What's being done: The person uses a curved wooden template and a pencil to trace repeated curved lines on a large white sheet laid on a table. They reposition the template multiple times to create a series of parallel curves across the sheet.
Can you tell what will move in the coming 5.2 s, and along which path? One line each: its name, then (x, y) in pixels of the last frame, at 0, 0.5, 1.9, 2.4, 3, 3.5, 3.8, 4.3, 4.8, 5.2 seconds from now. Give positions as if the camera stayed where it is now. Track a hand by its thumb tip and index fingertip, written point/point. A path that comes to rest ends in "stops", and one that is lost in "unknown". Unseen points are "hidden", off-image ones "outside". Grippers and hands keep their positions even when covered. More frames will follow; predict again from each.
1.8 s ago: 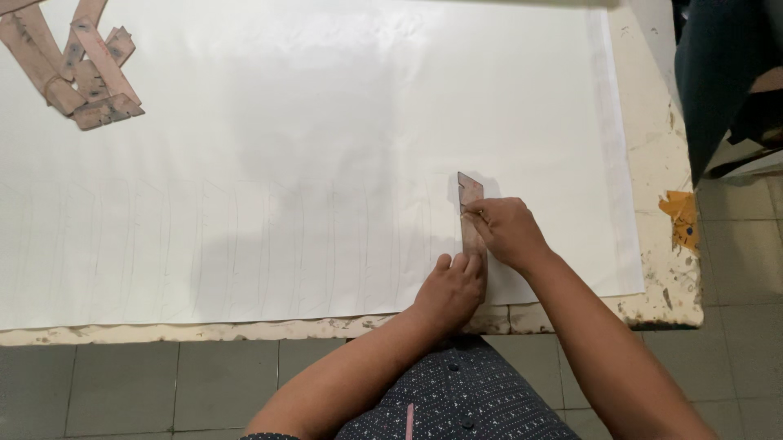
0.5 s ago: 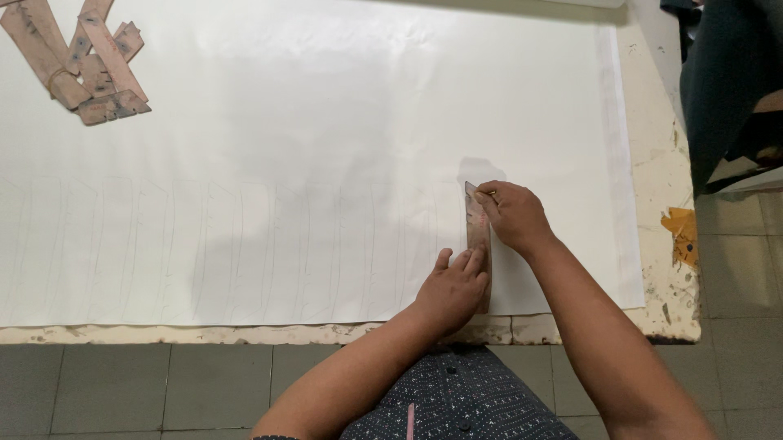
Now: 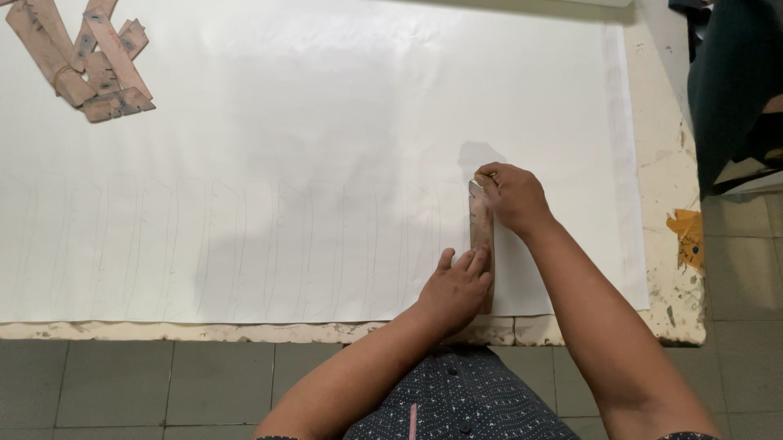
curved brown notched template: (482, 244) (481, 246) (481, 246) (473, 238) (474, 215) (478, 220) (487, 227) (500, 243) (522, 264) (531, 262)
thin yellowish pencil: (489, 177) (508, 200) (486, 301) (491, 271) hidden hidden hidden (526, 270) hidden hidden
left hand: (475, 291)/(481, 276) (473, 289)/(480, 275) (470, 272)/(480, 277) (439, 280)/(457, 256) (333, 319)/(324, 298) (36, 267)/outside outside (98, 208)/(78, 193) (193, 230)/(181, 213) (257, 241)/(251, 223)
right hand: (479, 178)/(480, 176) (504, 204)/(504, 203) (479, 302)/(481, 297) (469, 280)/(492, 250) (469, 266)/(494, 238) (467, 251)/(502, 226) (474, 260)/(512, 235) (494, 262)/(523, 260) (553, 261)/(554, 263) (534, 273)/(568, 276)

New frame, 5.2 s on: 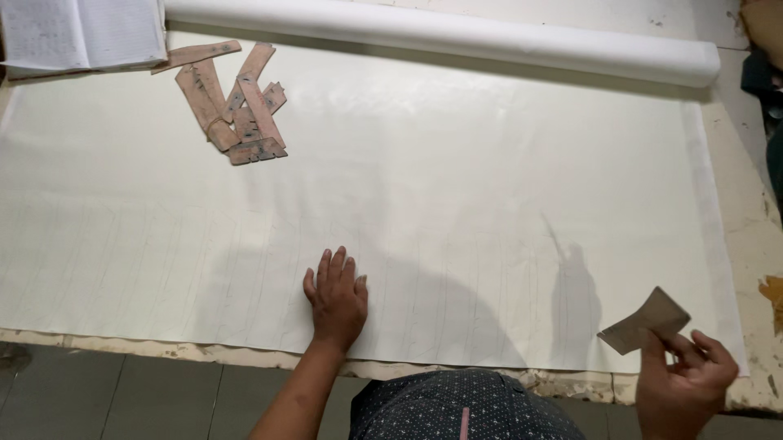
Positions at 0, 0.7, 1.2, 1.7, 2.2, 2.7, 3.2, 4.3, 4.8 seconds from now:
curved brown notched template: (646, 323) (675, 322) (655, 314) (598, 299) (598, 301) (596, 299) (596, 300) (596, 299) (589, 297)
thin yellowish pencil: hidden hidden hidden (621, 320) hidden hidden hidden hidden (631, 293)
left hand: (363, 281)/(357, 263) (458, 322)/(450, 296) (523, 334)/(509, 307) (579, 345)/(572, 301) (589, 354)/(586, 302) (588, 352)/(585, 301) (587, 354)/(587, 301) (588, 352)/(585, 302) (588, 358)/(584, 323)
right hand: (651, 334)/(689, 340) (645, 349)/(656, 351) (666, 339)/(666, 327) (614, 325)/(611, 307) (611, 360)/(608, 319) (609, 359)/(607, 317) (607, 359)/(605, 319) (606, 359)/(605, 318) (631, 305)/(619, 299)

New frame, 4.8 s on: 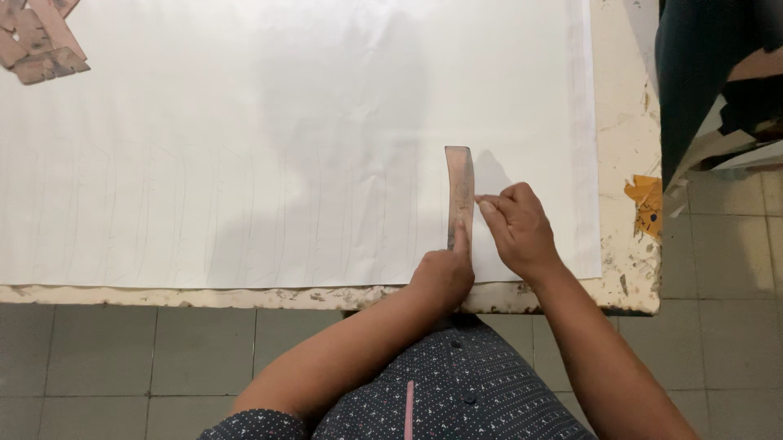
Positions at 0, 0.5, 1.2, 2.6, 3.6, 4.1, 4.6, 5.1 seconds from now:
curved brown notched template: (461, 210) (462, 207) (463, 202) (463, 212) (464, 210) (464, 212) (462, 211) (512, 242)
thin yellowish pencil: (486, 200) (460, 214) (459, 138) (474, 287) (478, 246) (473, 240) (490, 259) (530, 275)
left hand: (456, 271)/(456, 238) (462, 266)/(453, 226) (450, 270)/(452, 249) (446, 247)/(451, 254) (451, 236)/(455, 245) (451, 231)/(455, 241) (453, 242)/(445, 231) (477, 221)/(484, 215)
right hand: (482, 213)/(478, 208) (450, 220)/(454, 220) (453, 141)/(453, 141) (465, 290)/(466, 283) (469, 250)/(470, 245) (465, 242)/(468, 238) (493, 255)/(480, 257) (542, 255)/(523, 260)

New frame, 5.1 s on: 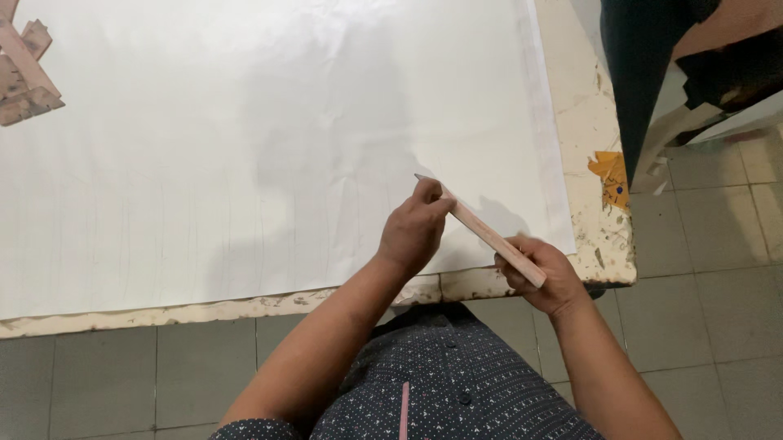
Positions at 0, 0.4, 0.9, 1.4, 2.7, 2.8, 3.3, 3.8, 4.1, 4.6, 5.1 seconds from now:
curved brown notched template: (482, 229) (467, 205) stops
thin yellowish pencil: (504, 259) (494, 230) (490, 238) (491, 240) (490, 239) (490, 239) (486, 204) hidden hidden hidden hidden
left hand: (444, 211)/(451, 204) (454, 246)/(453, 202) (455, 245)/(453, 205) (455, 245)/(454, 205) (454, 246)/(453, 206) (455, 246)/(453, 205) (466, 272)/(463, 253) (453, 249)/(461, 246) (452, 249)/(458, 203) stops
right hand: (514, 238)/(497, 246) (476, 234)/(486, 225) (475, 242)/(479, 225) (476, 245)/(479, 225) (474, 246)/(478, 225) (474, 245)/(478, 226) (478, 208)/(477, 206) (476, 250)/(476, 213) stops

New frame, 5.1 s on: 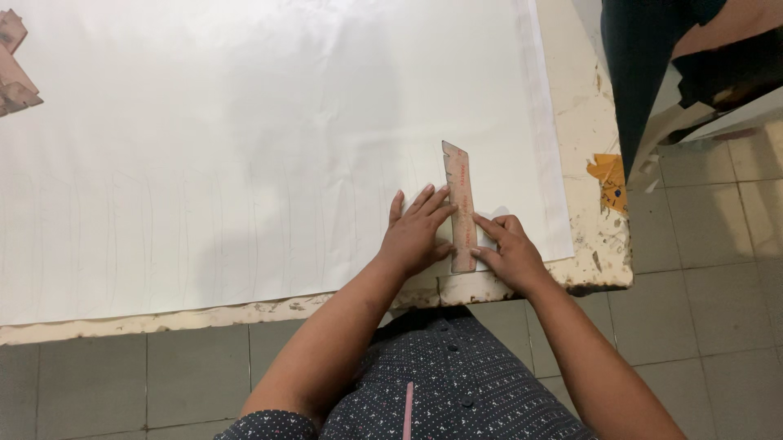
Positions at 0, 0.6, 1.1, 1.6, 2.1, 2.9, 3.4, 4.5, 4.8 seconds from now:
thin yellowish pencil: hidden (472, 190) (462, 187) (461, 169) (460, 153) (461, 135) (485, 188) (475, 281) (472, 272)
left hand: (451, 252)/(455, 207) (462, 257)/(460, 217) (461, 257)/(462, 224) (463, 245)/(461, 228) (464, 245)/(459, 234) (459, 247)/(461, 232) (454, 246)/(461, 233) (447, 239)/(460, 225) (452, 231)/(459, 230)
right hand: (474, 253)/(475, 216) (467, 196)/(467, 194) (454, 190)/(455, 188) (452, 171)/(455, 170) (453, 155)/(454, 152) (456, 137)/(457, 138) (479, 190)/(481, 189) (468, 284)/(468, 276) (464, 273)/(464, 267)

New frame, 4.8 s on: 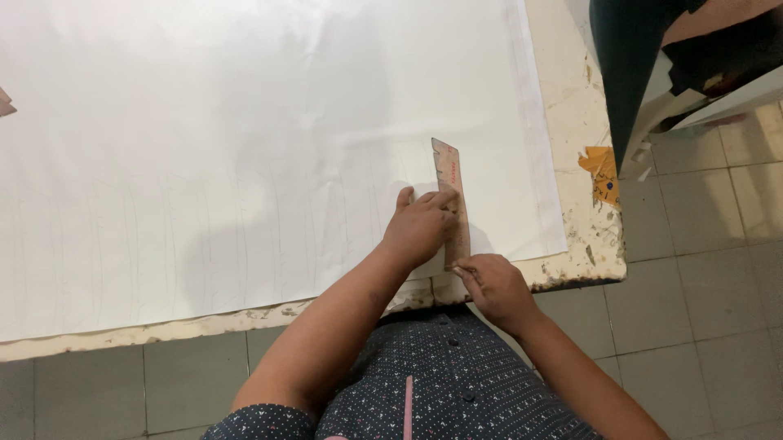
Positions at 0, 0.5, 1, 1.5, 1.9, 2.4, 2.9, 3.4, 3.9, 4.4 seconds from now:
curved brown notched template: (454, 205) (452, 206) (504, 241) (484, 193) stops
thin yellowish pencil: (466, 269) (490, 249) (543, 254) (512, 230) (509, 243) stops
left hand: (444, 228)/(452, 227) (440, 239)/(436, 228) (465, 213)/(464, 214) (476, 252)/(470, 197) (475, 253)/(471, 201) (476, 252)/(470, 201) (477, 254)/(471, 203) (476, 254)/(472, 203) (476, 254)/(471, 202) (477, 242)/(479, 225)
right hand: (458, 271)/(458, 264) (488, 243)/(476, 245) (540, 230)/(516, 246) (496, 235)/(504, 226) (496, 245)/(498, 231) stops

